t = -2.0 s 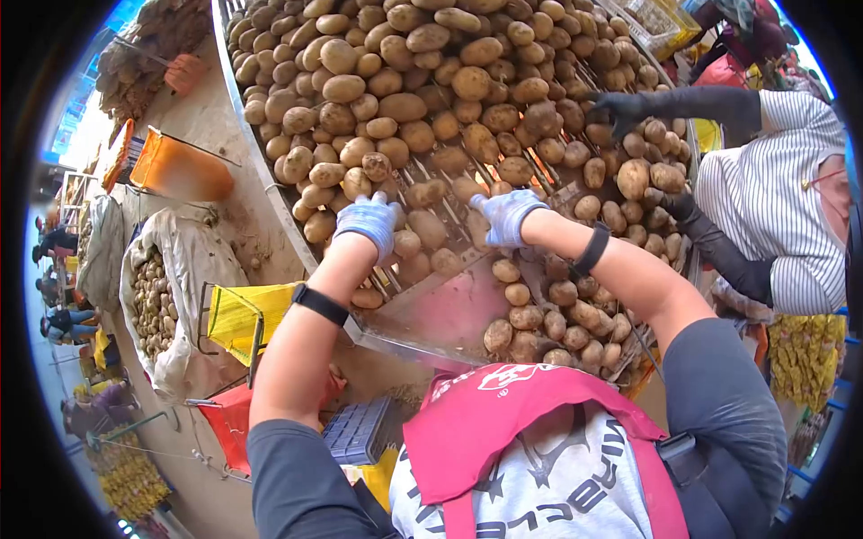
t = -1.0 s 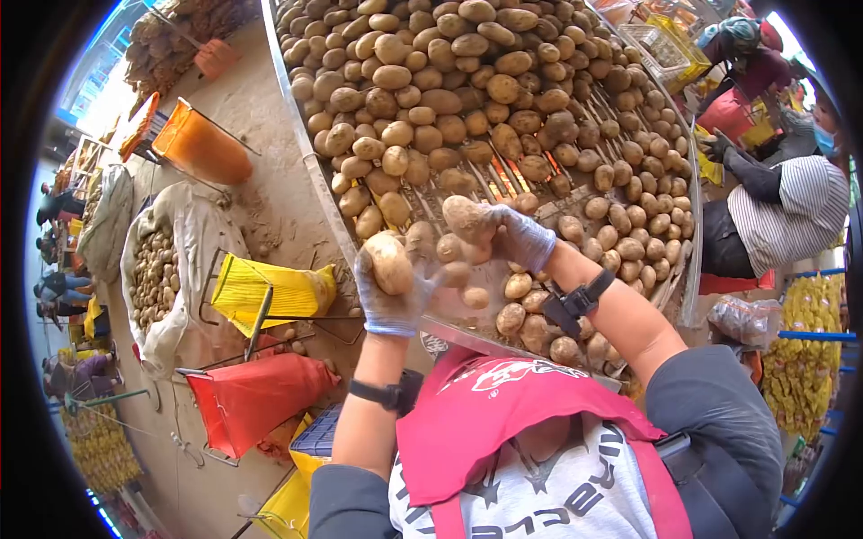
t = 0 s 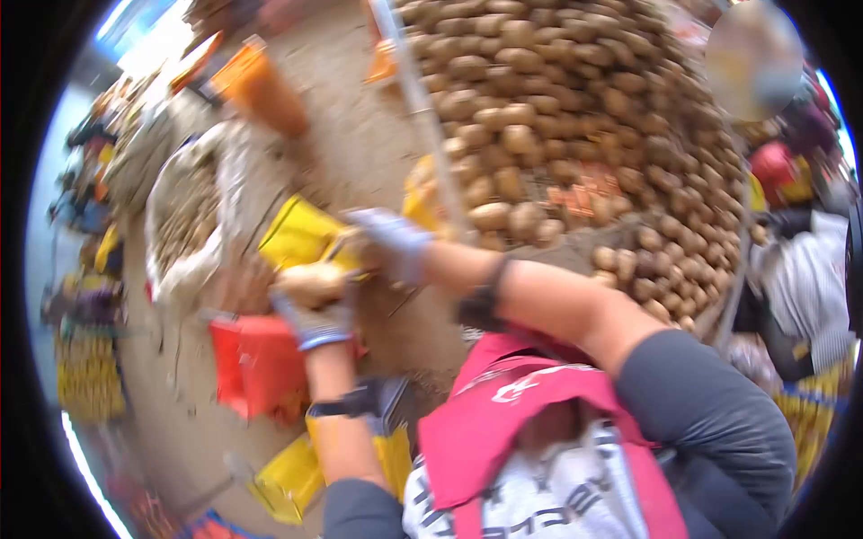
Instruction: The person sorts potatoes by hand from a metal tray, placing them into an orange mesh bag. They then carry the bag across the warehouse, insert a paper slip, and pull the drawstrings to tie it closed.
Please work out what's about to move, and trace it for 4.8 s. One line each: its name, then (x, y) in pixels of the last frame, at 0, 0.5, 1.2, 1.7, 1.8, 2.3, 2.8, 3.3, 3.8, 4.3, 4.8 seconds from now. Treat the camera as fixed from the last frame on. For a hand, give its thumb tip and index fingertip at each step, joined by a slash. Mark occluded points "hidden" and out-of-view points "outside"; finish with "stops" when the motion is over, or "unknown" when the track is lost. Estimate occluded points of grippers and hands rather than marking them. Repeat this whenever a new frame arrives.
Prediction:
orange mesh bag of potatoes: hidden (689, 385) (689, 385) (689, 385) (689, 385) (689, 385) (689, 385) (689, 385) (689, 385) (676, 396) (673, 411)
metal bag stand: hidden (703, 388) (703, 388) (703, 388) (703, 388) (703, 388) (703, 388) (703, 388) (682, 389) (664, 398) (662, 411)
wooden stick: hidden (716, 325) (705, 336) (728, 291) (721, 309) (712, 310) (700, 318) stops
left hand: (277, 285)/(301, 279) (540, 240)/(537, 212) (603, 278)/(609, 247) (578, 289)/(584, 248) (584, 302)/(598, 260) (586, 307)/(599, 275) (586, 312)/(592, 283) (585, 309)/(593, 277) (627, 416)/(621, 406) (642, 418)/(639, 422) (651, 438)/(645, 439)
right hand: (356, 218)/(354, 233) (600, 317)/(602, 289) (688, 359)/(703, 351) (708, 328)/(712, 328) (703, 343)/(714, 336) (691, 359)/(689, 362) (680, 365)/(675, 373) (660, 413)/(673, 402) (713, 384)/(719, 375) (704, 387)/(700, 380) (703, 411)/(700, 403)

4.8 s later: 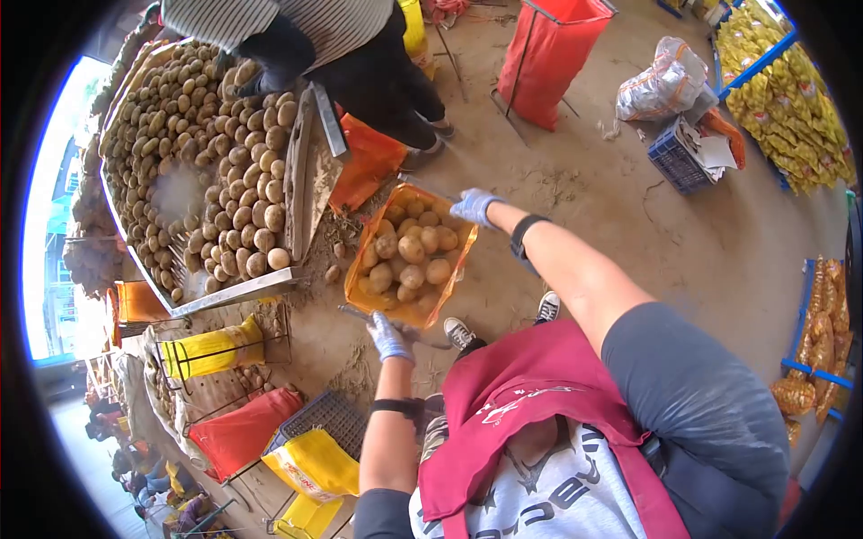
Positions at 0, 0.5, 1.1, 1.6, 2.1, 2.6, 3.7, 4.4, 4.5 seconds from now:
orange mesh bag of potatoes: (411, 253) (553, 293) (658, 286) (649, 235) (635, 245) (635, 245) (635, 245) (628, 229) (624, 227)
metal bag stand: (415, 263) (532, 295) (638, 278) (630, 235) (617, 241) (617, 241) (617, 241) (626, 225) (622, 221)
round brown potato: hidden hidden hidden hidden (641, 257) (738, 232) hidden hidden hidden
left hand: (378, 312)/(382, 316) (517, 301)/(508, 291) (698, 238)/(698, 228) (673, 174)/(675, 169) (676, 183)/(678, 178) (743, 231)/(734, 244) (680, 190)/(676, 198) (668, 243)/(675, 252) (670, 251)/(673, 252)
right hand: (453, 212)/(462, 204) (607, 342)/(600, 345) (654, 337)/(652, 343) (674, 273)/(674, 283) (637, 241)/(647, 265) (737, 223)/(751, 243) (322, 287)/(323, 302) (630, 154)/(624, 160) (628, 151)/(622, 158)

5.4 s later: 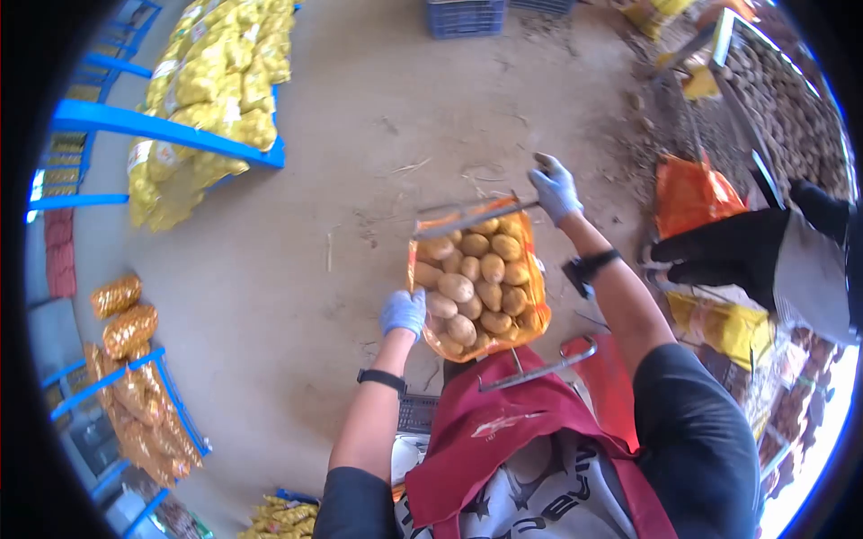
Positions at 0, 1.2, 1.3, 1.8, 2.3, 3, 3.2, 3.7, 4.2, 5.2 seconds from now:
orange mesh bag of potatoes: (475, 279) (456, 311) (435, 322) (331, 385) (299, 375) (288, 396) (301, 391) (304, 355) (300, 359) (299, 369)
metal bag stand: (506, 290) (442, 305) (442, 305) (442, 305) hidden hidden hidden hidden hidden hidden
white paper sheet: (384, 465) (384, 465) (384, 465) (384, 465) (384, 465) (384, 465) (384, 465) (384, 465) (384, 465) (388, 485)
left hand: (423, 288)/(415, 306) (360, 347)/(354, 349) (340, 360)/(335, 363) (308, 468)/(309, 472) (286, 450)/(289, 449) (291, 474)/(291, 473) (291, 461)/(293, 458) (316, 483)/(326, 481) (402, 439)/(407, 435) (392, 479)/(395, 478)
right hand: (529, 165)/(534, 153) (517, 287)/(519, 286) (478, 315)/(484, 314) (302, 376)/(304, 374) (255, 338)/(254, 342) (238, 382)/(238, 382) (244, 375)/(245, 376) (231, 356)/(232, 357) (223, 373)/(225, 378) (230, 384)/(228, 383)

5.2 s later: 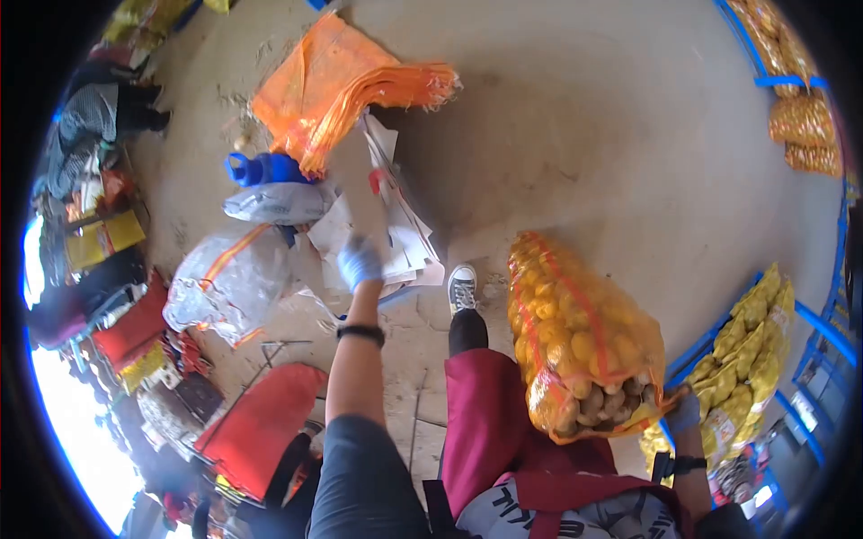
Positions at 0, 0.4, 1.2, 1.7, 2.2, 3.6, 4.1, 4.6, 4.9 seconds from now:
orange mesh bag of potatoes: (587, 344) (637, 386) (663, 370) (658, 379) (641, 361) (671, 403) (643, 383) (626, 374) (633, 378)
white paper sheet: (361, 189) (645, 417) (642, 413) (633, 409) (647, 401) (625, 404) (644, 405) (622, 389) (626, 387)
left hand: (367, 240)/(363, 236) (558, 474)/(586, 460) (636, 426)/(656, 390) (635, 416)/(645, 377) (642, 420)/(667, 377) (636, 434)/(659, 402) (588, 380)/(581, 362) (545, 390)/(543, 379) (576, 401)/(575, 389)
right hand: (681, 384)/(680, 393) (671, 389)/(673, 377) (694, 408)/(695, 404) (703, 331)/(701, 326) (657, 414)/(652, 406) (673, 491)/(661, 483) (605, 445)/(613, 423) (589, 422)/(596, 392) (589, 420)/(600, 390)

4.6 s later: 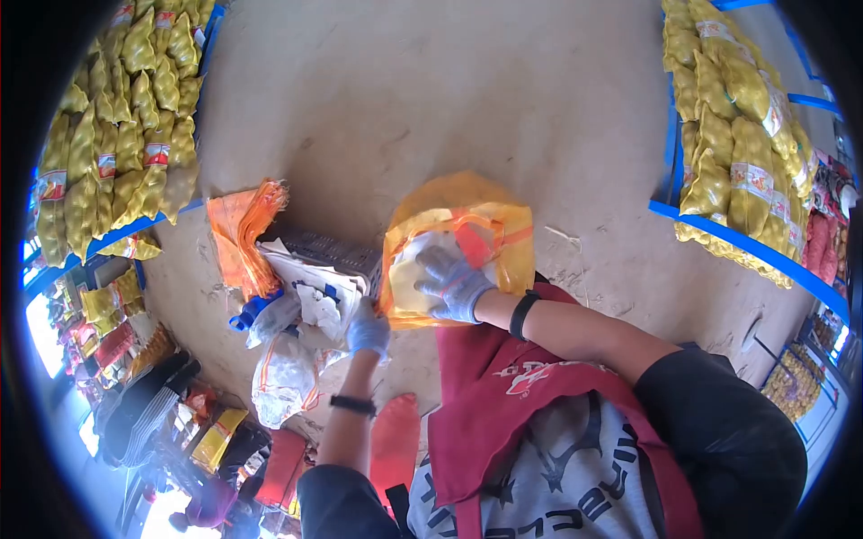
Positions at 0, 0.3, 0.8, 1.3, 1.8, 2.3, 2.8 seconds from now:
orange mesh bag of potatoes: (456, 249) (460, 248) (458, 236) (463, 234) (492, 255) (509, 285) (493, 248)
white paper sheet: (442, 267) (446, 263) (458, 250) (463, 253) (496, 281) (508, 316) (492, 269)
left hand: (380, 311)/(375, 305) (393, 305)/(391, 297) (349, 272)/(359, 276) (372, 279)/(388, 296) (423, 294)/(432, 308) (421, 344)/(425, 365) (425, 281)/(399, 275)
right hand: (437, 309)/(418, 286) (437, 307)/(421, 282) (561, 264)/(541, 269) (566, 255)/(551, 262) (565, 297)/(561, 297) (593, 362)/(592, 351) (561, 300)/(564, 288)

